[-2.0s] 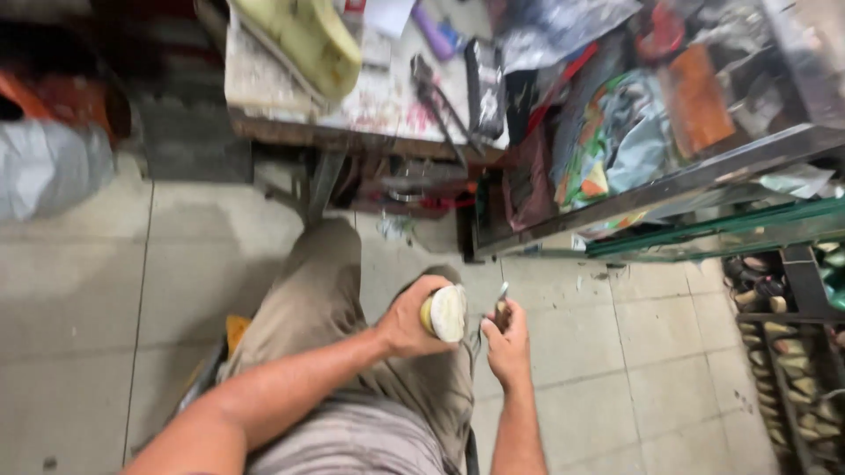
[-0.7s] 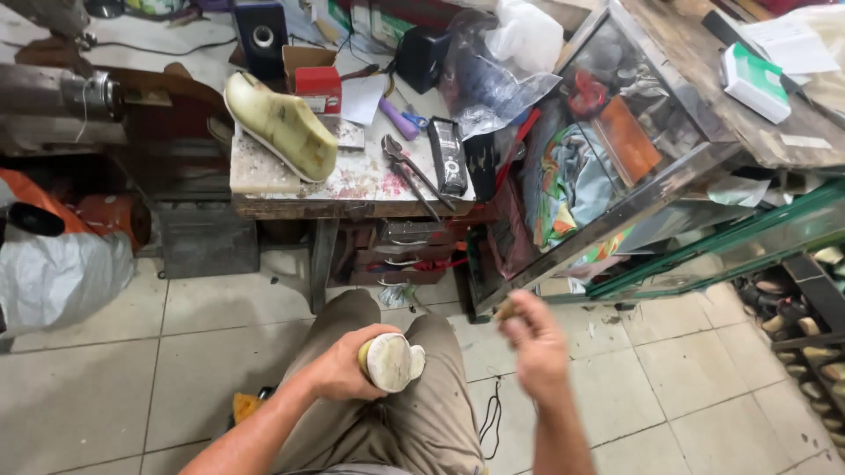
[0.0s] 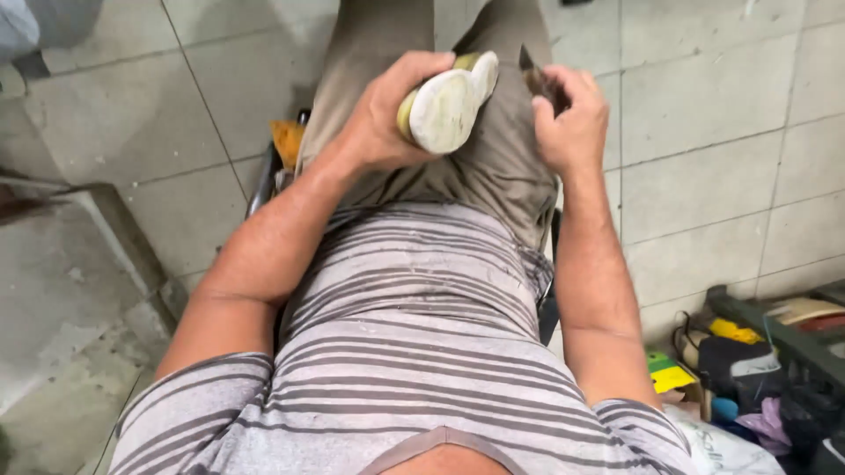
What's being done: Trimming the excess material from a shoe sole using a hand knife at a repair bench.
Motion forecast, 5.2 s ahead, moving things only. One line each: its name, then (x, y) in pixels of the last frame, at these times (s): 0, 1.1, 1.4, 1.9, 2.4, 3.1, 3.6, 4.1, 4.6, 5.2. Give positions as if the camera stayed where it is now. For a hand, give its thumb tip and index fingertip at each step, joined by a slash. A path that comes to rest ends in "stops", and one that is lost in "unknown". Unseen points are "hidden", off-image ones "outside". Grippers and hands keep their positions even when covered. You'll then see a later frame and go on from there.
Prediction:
yellow-green shoe last with white sole: (449, 104) (451, 81) (449, 70) (448, 89) (448, 82) (440, 85) (448, 45) (482, 90) (477, 100) (475, 91)
hand knife with wooden handle: (537, 79) (452, 141) (455, 126) (465, 77) (460, 81) (452, 66) (520, 31) (542, 40) (544, 6) (523, 9)
left hand: (449, 149)/(444, 67) (452, 130)/(450, 46) (454, 122)/(453, 40) (457, 130)/(452, 44) (455, 128)/(448, 44) (454, 130)/(442, 46) (449, 103)/(447, 12) (480, 6)/(505, 66) (473, 11)/(488, 61) (470, 14)/(484, 61)
right hand: (541, 102)/(540, 75) (468, 138)/(443, 121) (466, 138)/(442, 121) (493, 67)/(480, 66) (474, 78)/(477, 63) (477, 59)/(471, 53) (525, 40)/(521, 32) (538, 51)/(534, 47) (524, 5)/(528, 6) (526, 19)/(533, 12)

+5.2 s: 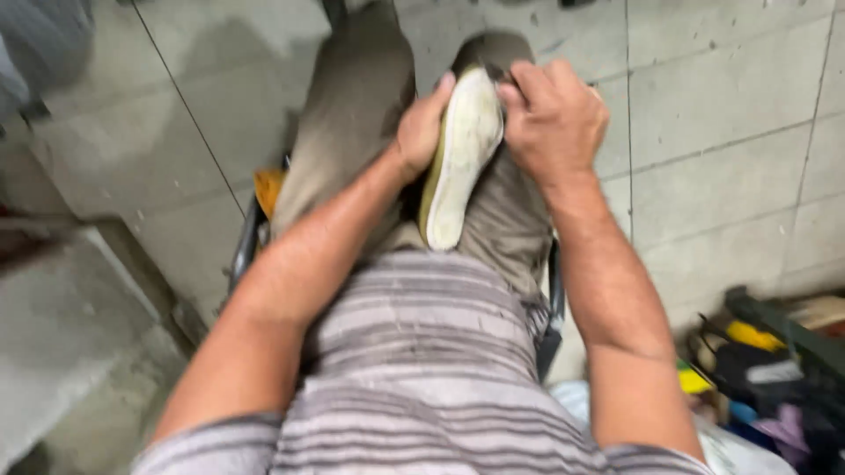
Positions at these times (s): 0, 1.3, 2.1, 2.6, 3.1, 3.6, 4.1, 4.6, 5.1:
yellow-green shoe last with white sole: (461, 156) (462, 204) (468, 215) (460, 212) (452, 219) (456, 181) (455, 177) (453, 170) (457, 182)
hand knife with wooden handle: (504, 82) (531, 129) (587, 104) (574, 106) (570, 139) (537, 126) (516, 161) (486, 213) (501, 94)
left hand: (450, 83)/(470, 121) (476, 132)/(473, 184) (485, 184)/(521, 166) (474, 170)/(512, 152) (472, 160)/(483, 179) (448, 112)/(498, 148) (440, 97)/(490, 139) (435, 92)/(480, 144) (449, 103)/(479, 144)
right hand: (508, 92)/(516, 84) (485, 155)/(486, 152) (579, 73)/(575, 107) (570, 69)/(566, 92) (501, 130)/(516, 143) (536, 133)/(529, 125) (522, 167)/(531, 166) (502, 207)/(493, 215) (502, 119)/(501, 122)

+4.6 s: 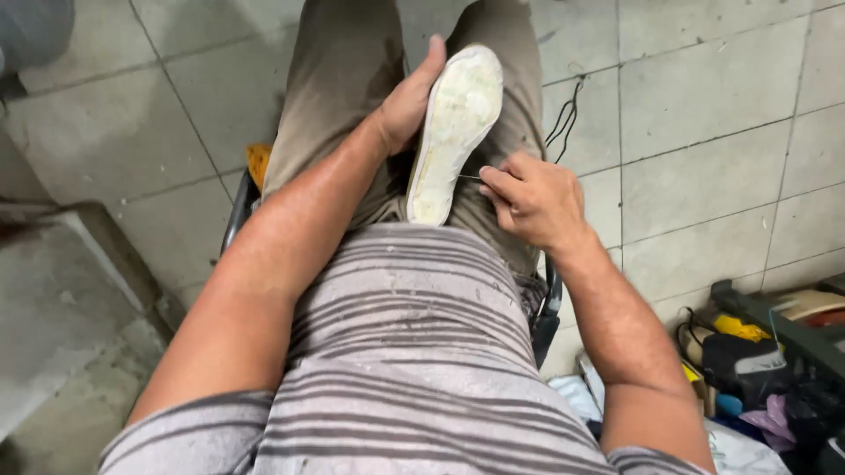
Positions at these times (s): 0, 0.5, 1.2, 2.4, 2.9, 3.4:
yellow-green shoe last with white sole: (454, 129) (458, 142) (465, 135) outside outside hidden
hand knife with wooden handle: (486, 182) (502, 56) hidden hidden outside outside
left hand: (436, 44)/(482, 104) (452, 54)/(480, 105) (465, 61)/(482, 99) outside outside unknown
right hand: (504, 168)/(495, 177) (505, 72)/(505, 75) (428, 211)/(428, 209) outside outside unknown

